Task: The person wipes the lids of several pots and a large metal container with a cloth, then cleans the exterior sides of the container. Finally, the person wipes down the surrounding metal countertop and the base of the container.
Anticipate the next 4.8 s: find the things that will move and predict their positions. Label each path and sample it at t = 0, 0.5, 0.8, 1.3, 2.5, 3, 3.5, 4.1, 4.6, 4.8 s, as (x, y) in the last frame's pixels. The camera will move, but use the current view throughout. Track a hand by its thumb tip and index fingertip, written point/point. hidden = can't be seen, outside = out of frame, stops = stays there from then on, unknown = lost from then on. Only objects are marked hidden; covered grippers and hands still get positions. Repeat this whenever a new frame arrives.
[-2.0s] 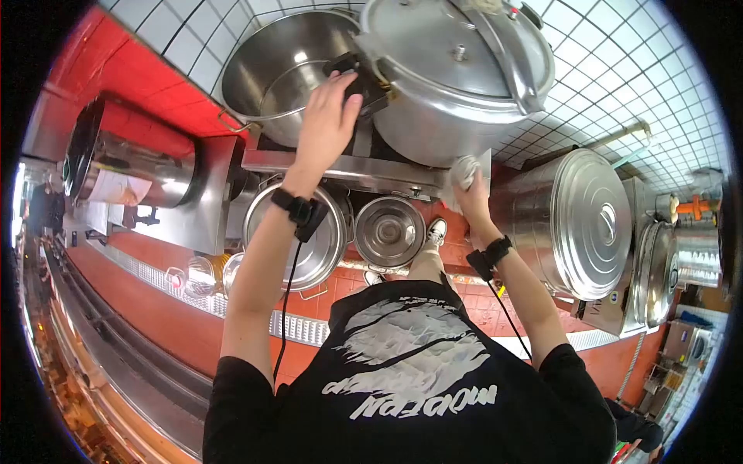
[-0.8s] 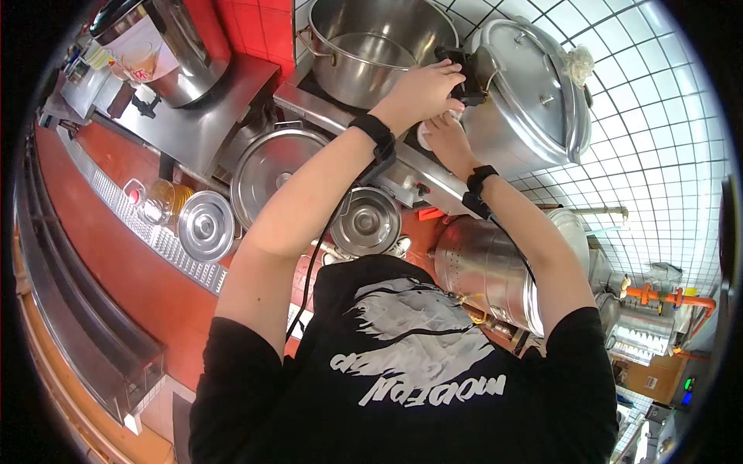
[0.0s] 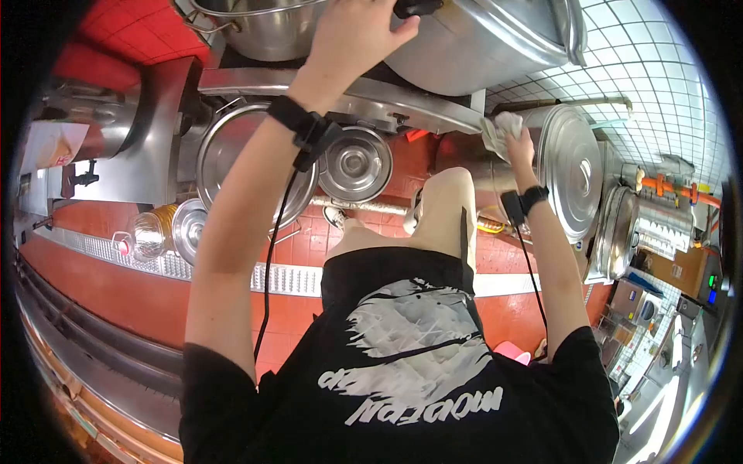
white cleaning cloth: (500, 132) (410, 169) (445, 206) (458, 191) (226, 74) (251, 87) (432, 115) (494, 117) (380, 136) (349, 79)
left hand: (412, 15)/outside (422, 18)/outside (410, 82)/(390, 54) (379, 213)/(371, 212) (195, 98)/(194, 76) (216, 117)/(219, 96) (262, 105)/(266, 76) (255, 104)/(261, 76) (261, 106)/(262, 80) (259, 109)/(260, 80)
right hand: (506, 131)/(517, 124) (414, 160)/(402, 150) (450, 205)/(454, 192) (465, 185)/(469, 175) (214, 94)/(215, 77) (236, 112)/(232, 103) (421, 137)/(417, 129) (490, 131)/(495, 113) (388, 150)/(381, 129) (350, 102)/(354, 75)

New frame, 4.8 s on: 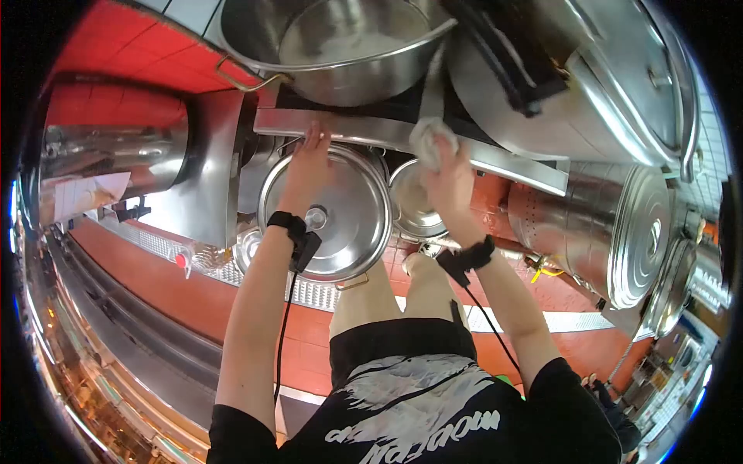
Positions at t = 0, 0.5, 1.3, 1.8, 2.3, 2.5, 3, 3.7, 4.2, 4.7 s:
white cleaning cloth: (431, 140) (391, 193) (275, 126) (427, 185) (344, 105) (339, 108) (347, 107) (382, 106) (408, 89) (429, 75)
open steel stockpot with brass handles: (337, 44) (337, 44) (337, 44) (337, 44) (331, 30) (333, 27) (347, 19) (348, 20) (345, 21) (340, 22)
left hand: (327, 161)/(325, 127) (332, 150)/(325, 123) (258, 188)/(268, 188) (233, 106)/(237, 90) (244, 69)/(246, 56) (245, 66)/(249, 57) (254, 72)/(253, 60) (240, 67)/(242, 40) (236, 65)/(238, 39) (225, 65)/(232, 41)
right hand: (431, 168)/(437, 137) (396, 204)/(393, 182) (283, 158)/(281, 153) (436, 195)/(430, 177) (336, 134)/(316, 114) (334, 140)/(317, 118) (350, 137)/(335, 117) (380, 126)/(395, 104) (387, 106)/(428, 88) (404, 93)/(454, 69)

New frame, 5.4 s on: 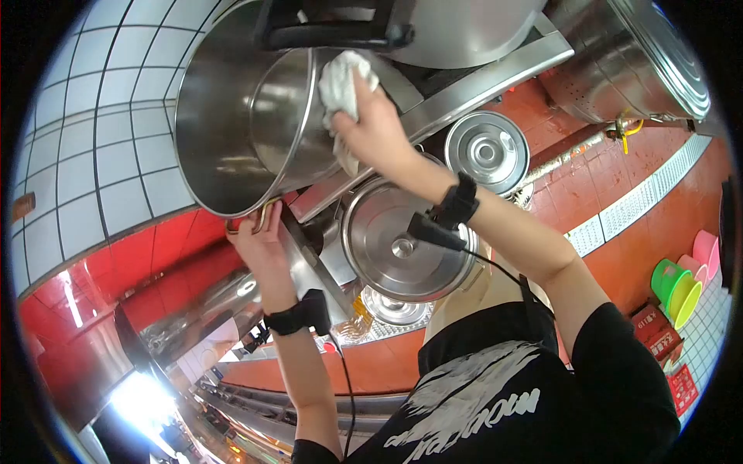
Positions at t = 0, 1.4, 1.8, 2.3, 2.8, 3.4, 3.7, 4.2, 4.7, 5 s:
white cleaning cloth: (342, 88) (348, 171) (347, 121) (322, 168) (329, 163) (350, 155) (325, 177) (351, 154) (353, 149) (331, 145)
open steel stockpot with brass handles: (267, 116) (261, 141) (272, 148) (272, 145) (277, 142) (257, 135) (257, 128) (266, 115) (267, 116) (256, 128)
left hand: (254, 217)/(240, 203) (274, 183)/(265, 161) (248, 195)/(240, 181) (257, 203)/(253, 198) (264, 196)/(252, 189) (266, 192)/(257, 182) (283, 178)/(272, 171) (250, 198)/(248, 169) (255, 197)/(259, 180) (255, 196)/(258, 181)
right hand: (337, 118)/(353, 64) (363, 193)/(339, 158) (338, 122)/(357, 86) (315, 152)/(333, 110) (330, 161)/(331, 134) (345, 140)/(365, 116) (322, 195)/(330, 164) (343, 172)/(355, 146) (348, 156)/(362, 132) (328, 181)/(329, 153)

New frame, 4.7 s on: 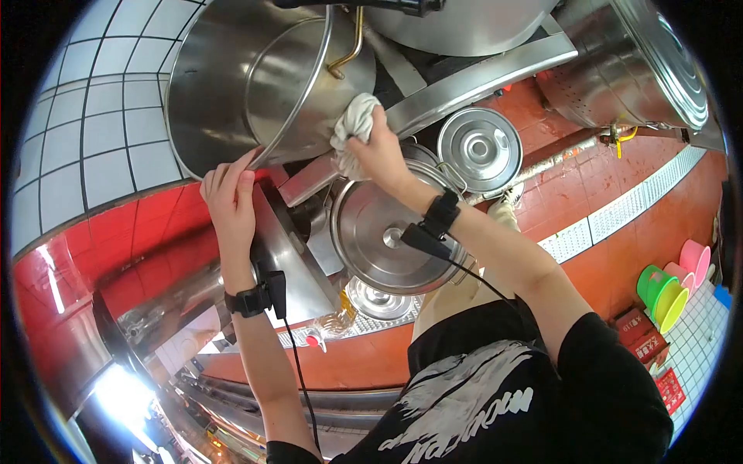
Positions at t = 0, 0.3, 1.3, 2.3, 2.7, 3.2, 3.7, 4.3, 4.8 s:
white cleaning cloth: (354, 128) (333, 120) (235, 195) (289, 179) (362, 102) (413, 85) (403, 115) (354, 108) (327, 85)
open steel stockpot with brass handles: (269, 84) (258, 93) (240, 97) (238, 105) (257, 100) (241, 90) (245, 77) (252, 73) (260, 70)
left hand: (248, 169)/(253, 152) (249, 167)/(252, 153) (262, 153)/(269, 160) (270, 167)/(277, 164) (297, 132)/(292, 117) (253, 137)/(268, 152) (193, 146)/(213, 163) (263, 121)/(277, 129) (221, 152)/(239, 161)
right hand: (349, 134)/(365, 110) (327, 158)/(331, 127) (252, 200)/(240, 199) (306, 189)/(297, 184) (385, 122)/(335, 121) (431, 89)/(419, 56) (419, 121)/(404, 92) (354, 120)/(367, 86) (331, 119)/(324, 67)

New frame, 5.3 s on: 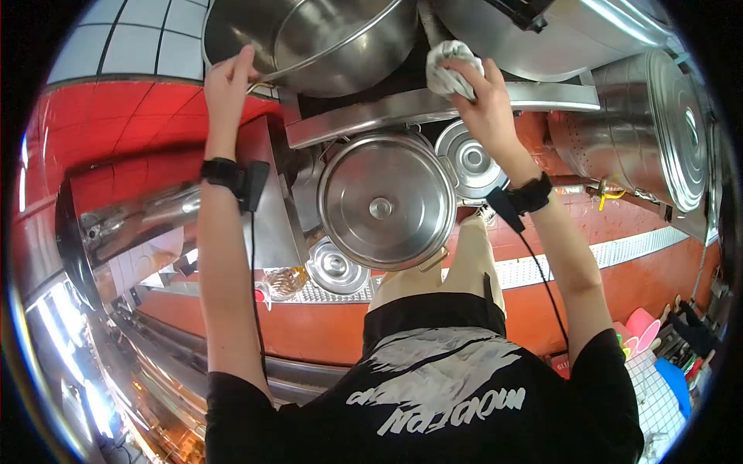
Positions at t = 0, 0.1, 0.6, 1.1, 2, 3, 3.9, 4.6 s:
white cleaning cloth: (450, 68) (455, 85) (430, 176) (384, 169) (341, 164) (361, 196) (400, 233) (441, 188)
open steel stockpot with brass handles: (313, 37) (313, 41) (318, 72) (318, 72) (318, 72) hidden hidden hidden
left hand: (241, 50)/(249, 73) (216, 51)/(236, 60) (366, 237)/(350, 217) (371, 241)/(342, 214) (376, 240)/(344, 213) stops
right hand: (458, 92)/(450, 63) (467, 104)/(453, 77) (446, 189)/(428, 169) (396, 185)/(383, 162) (360, 175)/(343, 170) (369, 206)/(353, 197) (400, 247)/(400, 238) (448, 206)/(439, 189)

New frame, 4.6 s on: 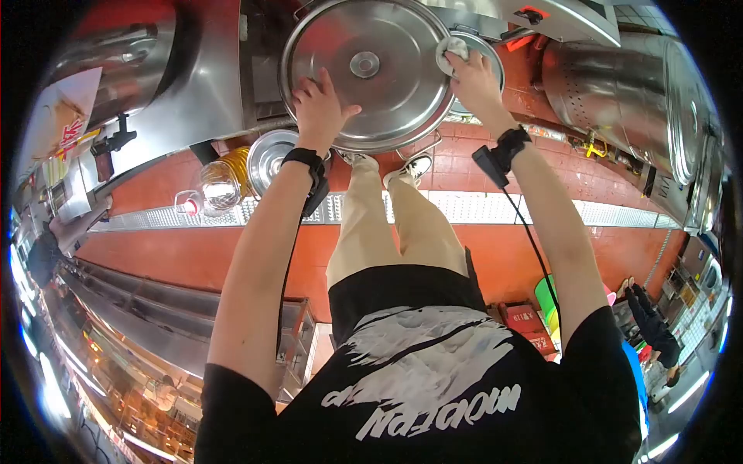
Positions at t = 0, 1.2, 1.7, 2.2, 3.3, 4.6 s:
white cleaning cloth: (450, 53) (469, 109) (417, 38) (336, 110) (405, 74) (406, 16)
left hand: (356, 106)/(321, 68) (357, 107)/(323, 62) (291, 135)/(269, 118) (308, 129)/(288, 109) (311, 124)/(282, 108) (348, 136)/(326, 91)
right hand: (455, 76)/(447, 54) (476, 125)/(475, 110) (414, 59)/(417, 34) (337, 143)/(321, 116) (419, 86)/(403, 69) (401, 31)/(411, 6)

